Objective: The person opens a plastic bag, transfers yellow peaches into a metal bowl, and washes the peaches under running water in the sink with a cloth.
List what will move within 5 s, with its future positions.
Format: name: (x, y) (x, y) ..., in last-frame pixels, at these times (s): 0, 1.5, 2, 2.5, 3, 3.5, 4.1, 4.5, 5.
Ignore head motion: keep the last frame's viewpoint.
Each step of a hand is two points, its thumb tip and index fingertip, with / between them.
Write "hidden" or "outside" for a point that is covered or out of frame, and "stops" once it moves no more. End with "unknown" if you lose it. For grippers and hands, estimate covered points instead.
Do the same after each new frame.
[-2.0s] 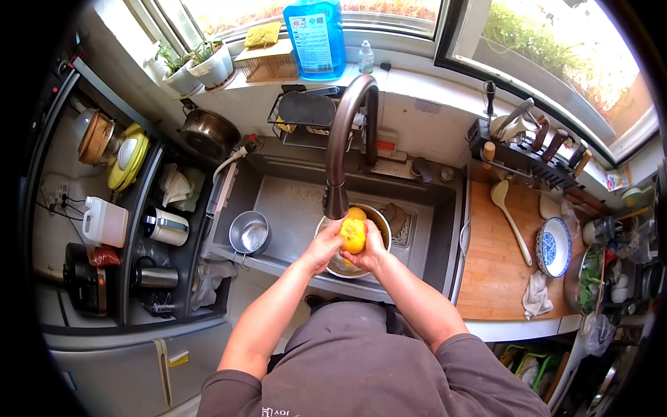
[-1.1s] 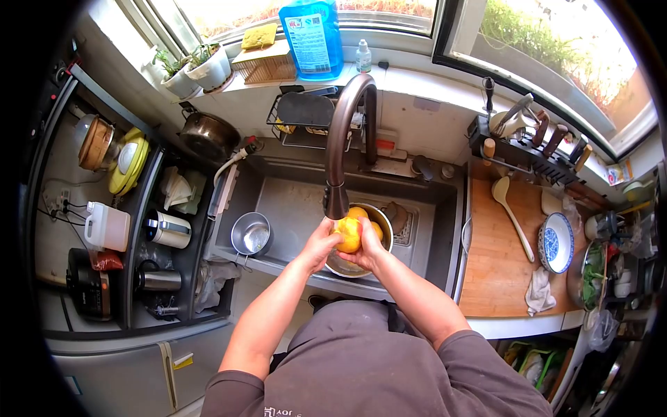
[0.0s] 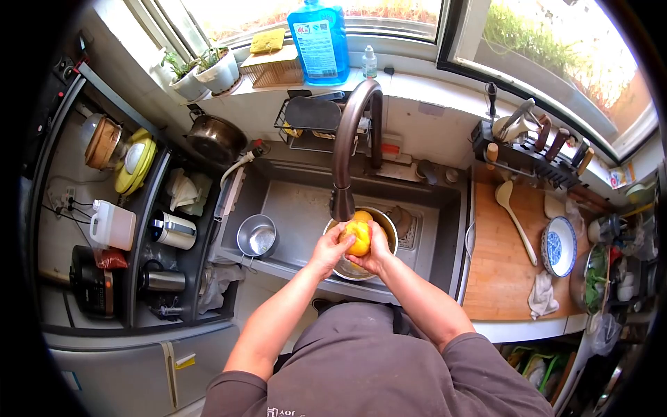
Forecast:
yellow peach: (357, 238) (351, 233) (356, 227) (347, 229) (356, 232) stops
left hand: (356, 238)/(355, 223) (350, 221)/(347, 215) (365, 238)/(353, 213) (334, 214)/(340, 214) (360, 234)/(354, 216) (346, 223)/(348, 217) (358, 248)/(347, 223) (358, 249)/(347, 221) (360, 241)/(351, 223)
right hand: (369, 220)/(350, 230) (358, 213)/(354, 225) (364, 210)/(348, 228) (345, 225)/(356, 209) (368, 216)/(351, 243) (360, 221)/(356, 216) (355, 231)/(350, 227) (351, 234)/(348, 229) (362, 220)/(358, 226)

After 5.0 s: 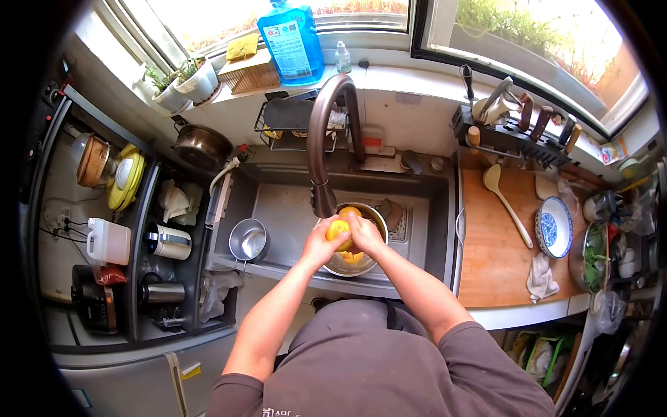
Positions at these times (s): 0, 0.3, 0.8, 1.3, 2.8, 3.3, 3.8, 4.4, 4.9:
yellow peach: (338, 232) (337, 234) (350, 227) (556, 210) (553, 230) stops
yellow peach: (352, 254) (352, 254) (352, 254) (352, 254) (332, 238) (341, 231) (334, 234) (328, 233) (327, 232)
left hand: (347, 236)/(337, 219) (337, 224)/(332, 218) (334, 215)/(349, 218) (339, 233)/(343, 239) (335, 218)/(334, 216) (334, 217)/(338, 214) (338, 222)/(333, 214) (320, 218)/(325, 221) (325, 216)/(326, 219)
right hand: (347, 215)/(344, 222) (340, 216)/(333, 227) (350, 239)/(358, 209) (545, 209)/(566, 206) (338, 221)/(339, 219) (354, 211)/(345, 228) (347, 213)/(349, 223) (405, 157)/(420, 160) (376, 187)/(390, 181)

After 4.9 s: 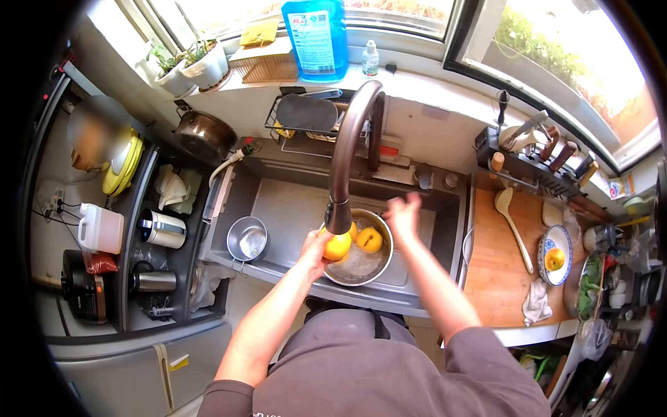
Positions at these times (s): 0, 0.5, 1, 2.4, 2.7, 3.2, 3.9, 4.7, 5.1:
yellow peach: (336, 244) (344, 251) (333, 248) (356, 242) (374, 254) (532, 238) (552, 256) stops
yellow peach: (369, 240) (369, 240) (369, 240) (369, 240) (369, 240) (369, 240) (369, 240) (361, 245) (340, 247)
left hand: (334, 227)/(334, 228) (357, 258)/(347, 230) (320, 223)/(333, 225) (362, 251)/(346, 228) (371, 279)/(366, 230) (348, 262)/(351, 248) (326, 268)/(325, 262) (317, 272)/(317, 268) (351, 262)/(338, 230)
right hand: (389, 199)/(402, 193) (350, 227)/(335, 239) (331, 242)/(345, 224) (375, 225)/(355, 243) (388, 233)/(367, 258) (535, 233)/(535, 238) (388, 244)/(385, 230) (351, 249)/(364, 240) (357, 230)/(344, 258)

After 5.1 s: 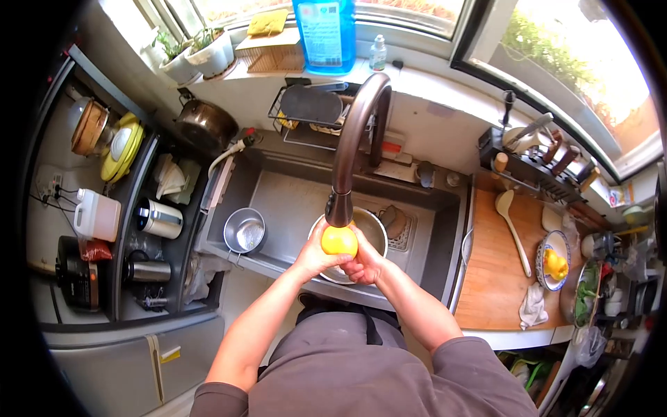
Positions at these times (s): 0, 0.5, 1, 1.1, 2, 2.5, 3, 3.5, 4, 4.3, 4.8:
left hand: (350, 257)/(338, 224) (326, 217)/(339, 230) (342, 234)/(332, 223) (335, 228)/(335, 229) (327, 216)/(336, 226) (357, 270)/(348, 224) (343, 242)/(338, 237) (337, 236)/(338, 237) (323, 222)/(329, 225) (345, 234)/(335, 220) (336, 227)/(340, 222)
right hand: (357, 225)/(343, 253) (342, 239)/(354, 222) (360, 230)/(354, 233) (358, 228)/(355, 225) (344, 236)/(352, 219) (365, 230)/(348, 250) (417, 192)/(439, 178) (428, 180)/(435, 166) (335, 222)/(333, 222) (342, 223)/(328, 232) (346, 232)/(348, 232)

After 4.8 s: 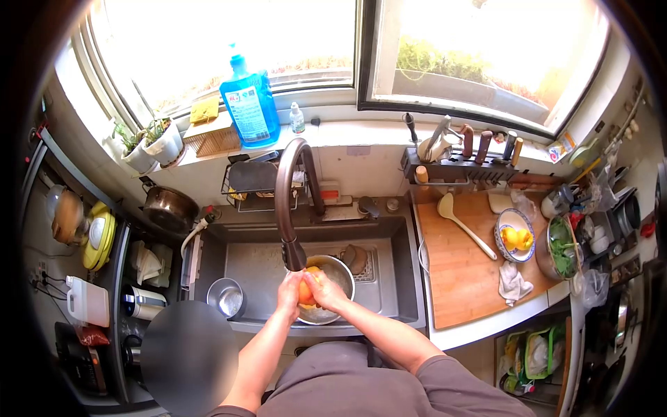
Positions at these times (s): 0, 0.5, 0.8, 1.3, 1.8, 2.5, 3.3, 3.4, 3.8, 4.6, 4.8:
yellow peach: (307, 288) (314, 289) (312, 288) (308, 289) (311, 290) (302, 287) (382, 265) (435, 243) (515, 211) (515, 221) (515, 221)
left hand: (299, 273)/(302, 269) (311, 274)/(309, 271) (294, 274)/(303, 272) (307, 279)/(301, 272) (306, 276)/(308, 279) (303, 278)/(295, 277) (334, 301)/(323, 274) (325, 301)/(318, 282) (313, 305)/(306, 301) (292, 310)/(294, 309) (291, 307)/(294, 307)
right hand: (307, 275)/(312, 275) (317, 275)/(319, 277) (309, 282)/(318, 276) (313, 271)/(306, 289) (316, 280)/(321, 271) (358, 206)/(375, 201) (384, 260)/(388, 255) (435, 240)/(445, 234) (507, 216)/(523, 203) (308, 311)/(303, 294) (313, 293)/(324, 288)

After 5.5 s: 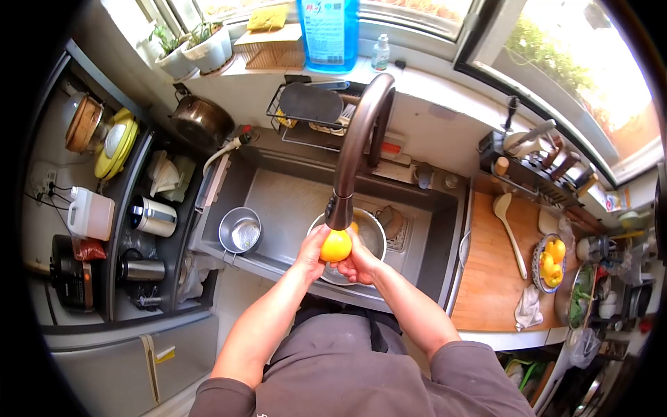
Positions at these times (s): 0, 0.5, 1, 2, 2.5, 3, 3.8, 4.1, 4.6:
yellow peach: (335, 245) (350, 248) (340, 251) (341, 249) (351, 257) (338, 250) (332, 250) (334, 251) (344, 257)
brown-grey washing cloth: (391, 221) (391, 221) (391, 221) (391, 221) (391, 221) (391, 221) (391, 223) (386, 214) (354, 246)
left hand: (328, 227)/(336, 229) (350, 243)/(347, 223) (344, 230)/(341, 224) (328, 224)/(342, 247) (328, 263)/(325, 268) (321, 263)/(318, 264) (336, 245)/(328, 239) (330, 236)/(335, 242) (337, 233)/(353, 237)
right hand: (350, 230)/(333, 257) (368, 225)/(346, 240) (355, 231)/(346, 226) (336, 258)/(353, 234) (342, 267)/(354, 244) (331, 252)/(343, 248) (392, 226)/(392, 229) (384, 230)/(385, 227) (352, 224)/(341, 227)

